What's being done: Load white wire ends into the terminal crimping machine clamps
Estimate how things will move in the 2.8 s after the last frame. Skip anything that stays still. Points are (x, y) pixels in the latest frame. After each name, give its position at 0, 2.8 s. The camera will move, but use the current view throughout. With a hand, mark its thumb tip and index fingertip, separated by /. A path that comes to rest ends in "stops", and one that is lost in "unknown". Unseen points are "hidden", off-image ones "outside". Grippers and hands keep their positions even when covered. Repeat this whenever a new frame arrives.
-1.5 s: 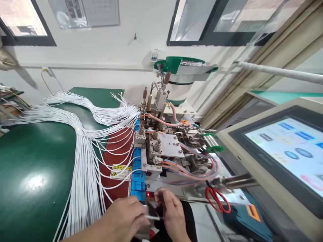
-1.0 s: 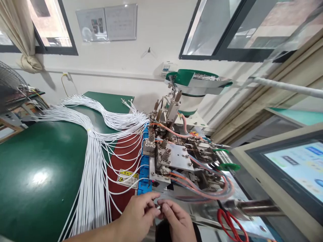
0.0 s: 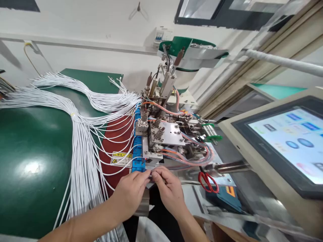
white cable bundle with metal connectors: (90, 94) (86, 88)
left hand: (147, 180)/(152, 172) (93, 84)/(90, 87)
right hand: (153, 171)/(151, 178) (106, 97)/(95, 104)

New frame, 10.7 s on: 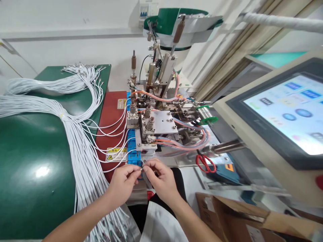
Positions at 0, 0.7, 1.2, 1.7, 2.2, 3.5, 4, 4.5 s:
left hand: (139, 171)/(143, 175) (138, 168)/(141, 173) (138, 168)/(141, 173) (140, 171)/(145, 172) (139, 171)/(142, 173) (130, 164)/(134, 166) (131, 165)/(133, 168) (131, 167)/(134, 169)
right hand: (145, 166)/(144, 171) (144, 166)/(143, 170) (143, 165)/(142, 170) (146, 168)/(147, 173) (145, 171)/(144, 177) (146, 164)/(145, 169) (144, 159)/(146, 169) (148, 158)/(149, 167)

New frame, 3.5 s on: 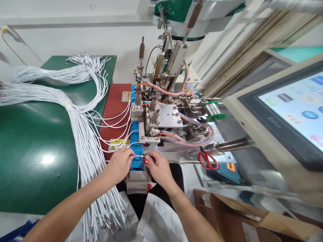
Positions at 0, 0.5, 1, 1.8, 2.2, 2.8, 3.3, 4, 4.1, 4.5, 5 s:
single white wire: (136, 156) (136, 156) (137, 156) (133, 143) stops
single white wire: hidden hidden hidden (128, 195) (140, 168) (147, 164) (146, 163) (142, 161) (141, 161) (140, 160) (139, 159)
left hand: (132, 155)/(135, 158) (133, 156)/(135, 159) (133, 158)/(136, 160) (123, 185)/(122, 189) (133, 171)/(139, 167) (143, 173)/(151, 158) (142, 170)/(149, 159) (143, 162)/(144, 165) (143, 162)/(143, 165) (141, 162)/(142, 163) (140, 161)/(140, 162)
right hand: (148, 157)/(147, 161) (146, 151)/(148, 161) (150, 150)/(150, 159) (164, 162)/(160, 173) (166, 168)/(156, 164) (155, 160)/(153, 166) (152, 159)/(151, 166) (147, 160)/(145, 164) (146, 160)/(145, 164) stops

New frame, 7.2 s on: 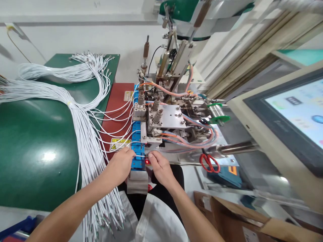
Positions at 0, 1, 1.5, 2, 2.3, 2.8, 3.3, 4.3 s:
large tied white wire bundle: (74, 108) (74, 108) (73, 109) (71, 105) (77, 99) stops
single white wire: (137, 156) (133, 143) stops
single white wire: hidden hidden hidden hidden hidden (129, 178) (145, 163) (141, 159)
left hand: (131, 156)/(137, 159) (95, 129)/(92, 122) (83, 110)/(67, 105) (89, 114)/(81, 105) (116, 177)/(117, 178) (125, 172)/(125, 176) (142, 166)/(148, 160) (140, 160)/(144, 162)
right hand: (149, 154)/(148, 160) (135, 214)/(128, 199) unknown

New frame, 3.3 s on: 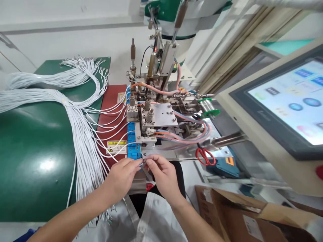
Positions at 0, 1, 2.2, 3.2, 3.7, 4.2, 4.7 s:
single white wire: (140, 164) (136, 160) (137, 159) (135, 157) (134, 156) (135, 155) (129, 144)
left hand: (138, 167)/(143, 161) (136, 161)/(140, 162) (135, 162)/(137, 163) (129, 157)/(135, 160) (128, 157)/(132, 160) (128, 162)/(132, 160) (128, 182)/(125, 186)
right hand: (148, 160)/(145, 159) (141, 159)/(140, 163) (140, 160)/(139, 165) (146, 158)/(145, 161) (145, 153)/(145, 160) (148, 150)/(148, 159) (160, 155)/(154, 163)

